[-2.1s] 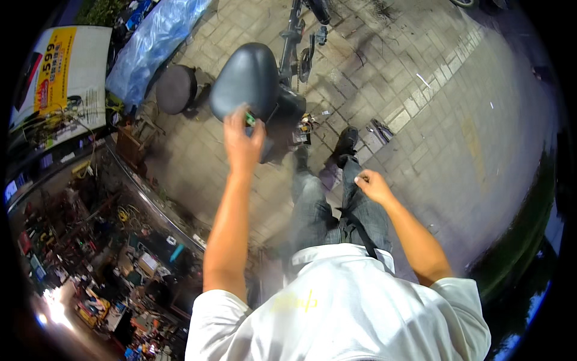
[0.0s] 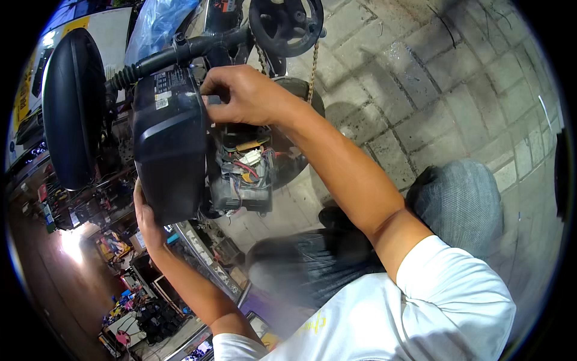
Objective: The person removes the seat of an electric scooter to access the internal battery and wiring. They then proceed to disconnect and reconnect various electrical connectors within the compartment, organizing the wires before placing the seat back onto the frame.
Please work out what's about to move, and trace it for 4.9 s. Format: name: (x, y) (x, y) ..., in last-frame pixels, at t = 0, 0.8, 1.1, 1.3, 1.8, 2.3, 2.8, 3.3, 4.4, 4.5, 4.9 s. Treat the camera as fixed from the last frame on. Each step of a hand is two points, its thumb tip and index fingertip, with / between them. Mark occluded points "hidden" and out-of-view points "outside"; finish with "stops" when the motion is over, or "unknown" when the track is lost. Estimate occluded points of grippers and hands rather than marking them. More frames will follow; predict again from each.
black battery pack with orange sticker: (170, 144) (170, 144) (167, 142) (167, 142) (178, 115) (184, 112) (183, 111) (179, 117) (160, 207) (164, 241) (473, 142)
power cable plug with orange tip: (213, 100) (212, 102) (209, 101) (207, 103) (201, 105) (202, 104) (201, 106) (285, 81) hidden hidden (314, 118)
left hand: (142, 207)/(142, 177) (172, 190)/(140, 167) (166, 189)/(138, 166) (159, 191)/(134, 170) (199, 145)/(149, 112) (198, 143)/(152, 111) (193, 146)/(149, 113) (197, 143)/(149, 110) (137, 203)/(145, 181) (133, 224)/(146, 197) (378, 125)/(386, 106)
right hand: (203, 111)/(205, 97) (204, 119)/(207, 103) (201, 115)/(202, 92) (201, 115)/(201, 96) (199, 124)/(195, 106) (197, 118)/(195, 107) (199, 118)/(194, 105) (288, 91)/(275, 83) (129, 148)/(167, 121) (126, 143)/(182, 105) unknown

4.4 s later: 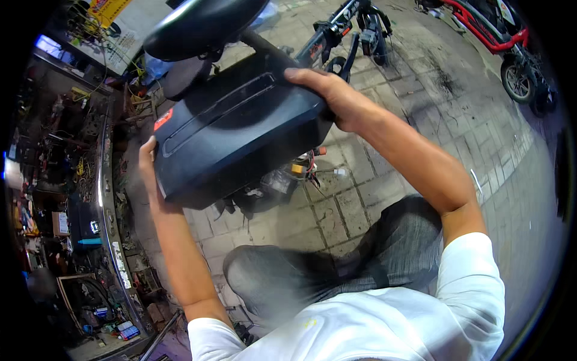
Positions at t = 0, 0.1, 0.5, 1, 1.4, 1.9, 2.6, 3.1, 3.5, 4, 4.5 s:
black battery pack with orange sticker: (239, 131) (288, 133) (425, 173) (414, 196) (418, 195) (402, 192) stops
black controller tray with wiring: (278, 167) (278, 167) (278, 167) (278, 167) (278, 167) (278, 167) (278, 167) (278, 167) (270, 162) (265, 167) (273, 169)
left hand: (150, 138)/(173, 126) (159, 141)/(188, 129) (376, 154)/(377, 150) (390, 178)/(386, 171) (393, 178)/(387, 172) (387, 215)/(383, 211) (337, 231)/(344, 221) (289, 192)/(285, 163) (300, 198)/(284, 168) (315, 192)/(293, 159) (294, 197)/(278, 175)
right hand: (286, 70)/(279, 85) (353, 68)/(334, 80) (480, 148)/(465, 149) (451, 191)/(441, 193) (450, 187)/(443, 190) (383, 170)/(378, 156) (324, 191)/(323, 201) (301, 190)/(277, 171) (288, 133)/(274, 122) (281, 140)/(274, 129) (283, 138)/(274, 133)

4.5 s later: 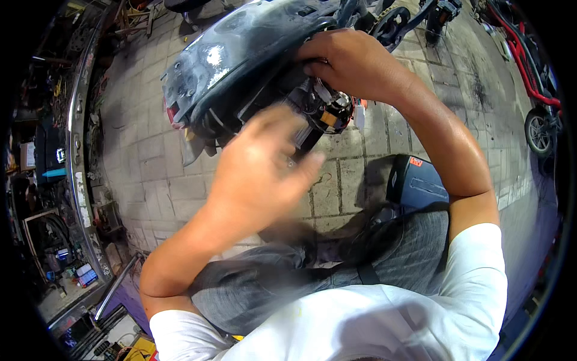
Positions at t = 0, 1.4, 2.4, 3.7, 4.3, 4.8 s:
black controller tray with wiring: (284, 106) (283, 113) (292, 114) (287, 123) (292, 119) (290, 118)
left hand: (315, 160)/(297, 118) (276, 138)/(278, 134) (281, 145)/(284, 153) (277, 149)/(284, 151) (280, 146)/(283, 155) (277, 148)/(278, 154)
right hand: (313, 67)/(300, 58) (297, 67)/(290, 62) (323, 80)/(324, 56) (294, 92)/(307, 76) (298, 88)/(305, 73) (301, 81)/(299, 77)

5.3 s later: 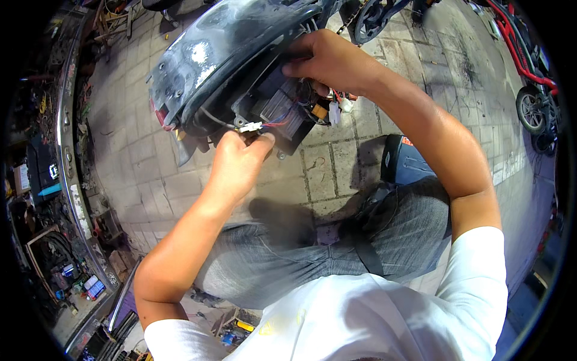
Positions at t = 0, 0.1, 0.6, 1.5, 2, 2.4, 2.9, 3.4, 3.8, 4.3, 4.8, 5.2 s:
left hand: (268, 139)/(270, 142) (267, 139)/(271, 139) (263, 135)/(270, 131) (270, 133)/(277, 128) (271, 134)/(278, 128) (272, 132)/(278, 126) (270, 134)/(279, 128) (280, 125)/(289, 126) (282, 130)/(289, 135) (284, 134)/(288, 139) (282, 135)/(286, 136) (273, 135)/(274, 138)
right hand: (291, 73)/(283, 62) (294, 68)/(285, 57) (298, 60)/(299, 47) (325, 61)/(298, 39) (319, 62)/(290, 51) (312, 59)/(294, 52) (277, 88)/(295, 62) (283, 81)/(283, 73) (280, 82)/(279, 73) (282, 82)/(279, 72) (286, 78)/(289, 74) (300, 64)/(292, 47)

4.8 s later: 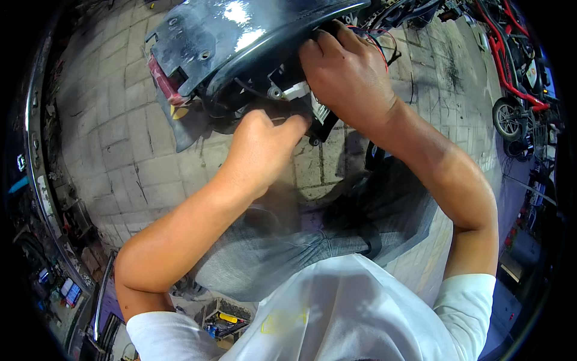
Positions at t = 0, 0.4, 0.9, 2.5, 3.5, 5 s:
black controller tray with wiring: (302, 92) (311, 93) (319, 76) (304, 94) (307, 74) (286, 84)
left hand: (302, 121)/(303, 123) (293, 120)/(290, 124) (333, 86)/(337, 92) (281, 140)/(268, 124) (265, 105)/(266, 102) (280, 105)/(281, 107)
right hand: (316, 61)/(321, 59) (335, 50)/(332, 31) (310, 44)/(314, 36) (310, 46)/(312, 46) (372, 71)/(356, 41) (295, 113)/(283, 73)

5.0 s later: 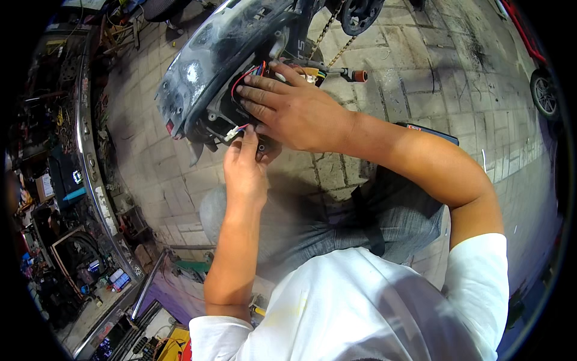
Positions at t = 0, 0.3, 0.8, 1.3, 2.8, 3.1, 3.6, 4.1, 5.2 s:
power cable plug with orange tip: (359, 76) (359, 76) (359, 76) (359, 76) (301, 20) (289, 27) (288, 16) (287, 4) (287, 4)
black controller tray with wiring: (252, 108) (257, 104) (249, 108) (248, 107) (278, 83) (275, 79) (273, 73) (263, 74) (245, 75)
left hand: (247, 126)/(258, 125) (231, 121)/(248, 117) (210, 133)/(220, 134) (221, 104)/(220, 104) (261, 112)/(271, 70) (259, 113)/(267, 81) (263, 108)/(275, 80) (259, 107)/(251, 69) (229, 120)/(225, 76)
right hand: (264, 129)/(246, 101) (257, 131)/(235, 92) (272, 123)/(236, 98) (270, 123)/(237, 103) (281, 28)/(282, 35) (275, 37)/(281, 40) (267, 31)/(274, 41) (274, 32)/(274, 29) (247, 72)/(270, 56)

